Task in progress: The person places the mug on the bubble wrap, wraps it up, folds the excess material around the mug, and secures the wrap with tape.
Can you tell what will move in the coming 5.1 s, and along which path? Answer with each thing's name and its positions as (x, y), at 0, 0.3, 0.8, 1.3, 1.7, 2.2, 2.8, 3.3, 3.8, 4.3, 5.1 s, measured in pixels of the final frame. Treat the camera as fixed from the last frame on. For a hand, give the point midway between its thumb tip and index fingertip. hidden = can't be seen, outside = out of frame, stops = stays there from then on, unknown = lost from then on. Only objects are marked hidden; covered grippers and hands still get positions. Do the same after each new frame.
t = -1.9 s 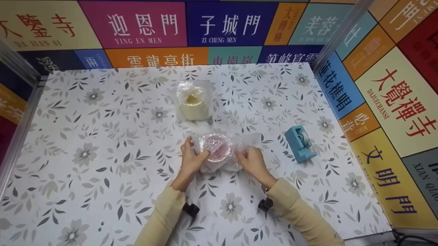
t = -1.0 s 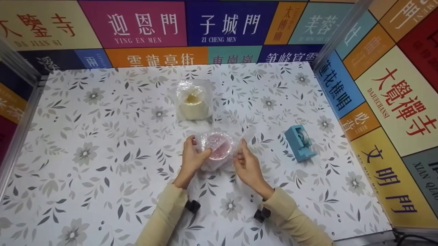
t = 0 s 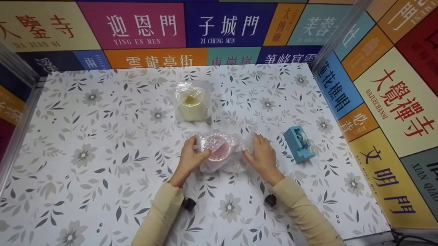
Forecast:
right hand: (253, 138) (250, 134) (244, 132) (249, 135) (247, 135) (259, 133) (250, 133) (242, 145) (229, 149) (227, 144) (226, 138)

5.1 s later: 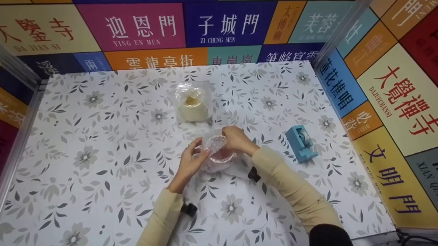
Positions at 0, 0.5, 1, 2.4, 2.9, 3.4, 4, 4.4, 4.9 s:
right hand: (227, 139) (236, 136) (257, 185) (252, 156) (247, 151) (262, 147) (252, 154) (246, 154) (240, 152)

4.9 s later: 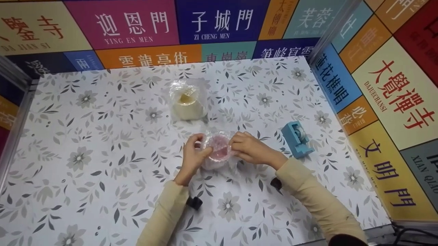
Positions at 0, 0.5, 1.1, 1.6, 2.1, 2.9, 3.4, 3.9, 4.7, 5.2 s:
left hand: (213, 140) (214, 140) (214, 140) (218, 136) (218, 136) (223, 139) (225, 139) (219, 142) (225, 141) (226, 141)
right hand: (236, 150) (236, 148) (230, 140) (232, 141) (231, 142) (230, 140) (230, 140) (236, 136) (323, 147) (318, 141)

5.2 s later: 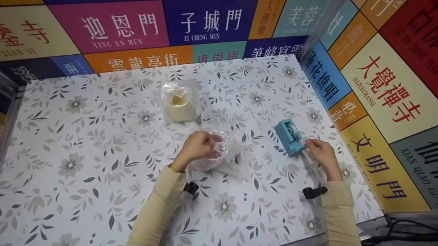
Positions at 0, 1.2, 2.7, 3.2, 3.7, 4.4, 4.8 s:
strip of clear tape: hidden hidden (300, 154) (301, 155) (299, 162) (218, 146) (217, 146)

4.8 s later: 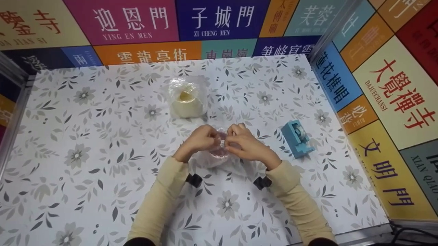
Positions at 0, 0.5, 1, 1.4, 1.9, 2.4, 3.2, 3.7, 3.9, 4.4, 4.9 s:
left hand: (219, 140) (220, 140) (221, 141) (224, 141) (228, 144) (222, 142) (224, 143) (222, 143) (227, 142) (222, 140) (222, 139)

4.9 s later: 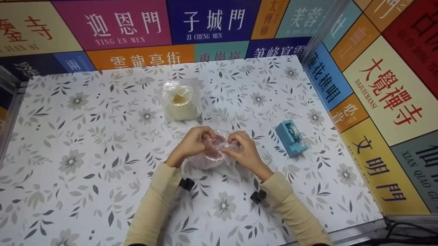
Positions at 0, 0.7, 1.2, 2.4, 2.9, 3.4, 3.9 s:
pink mug in bubble wrap: (215, 150) (215, 150) (216, 150) (236, 127) (242, 106) (238, 102) (237, 103)
left hand: (216, 141) (216, 134) (210, 133) (230, 118) (233, 93) (230, 90) (228, 90)
right hand: (229, 143) (232, 144) (238, 141) (256, 117) (259, 97) (254, 95) (255, 94)

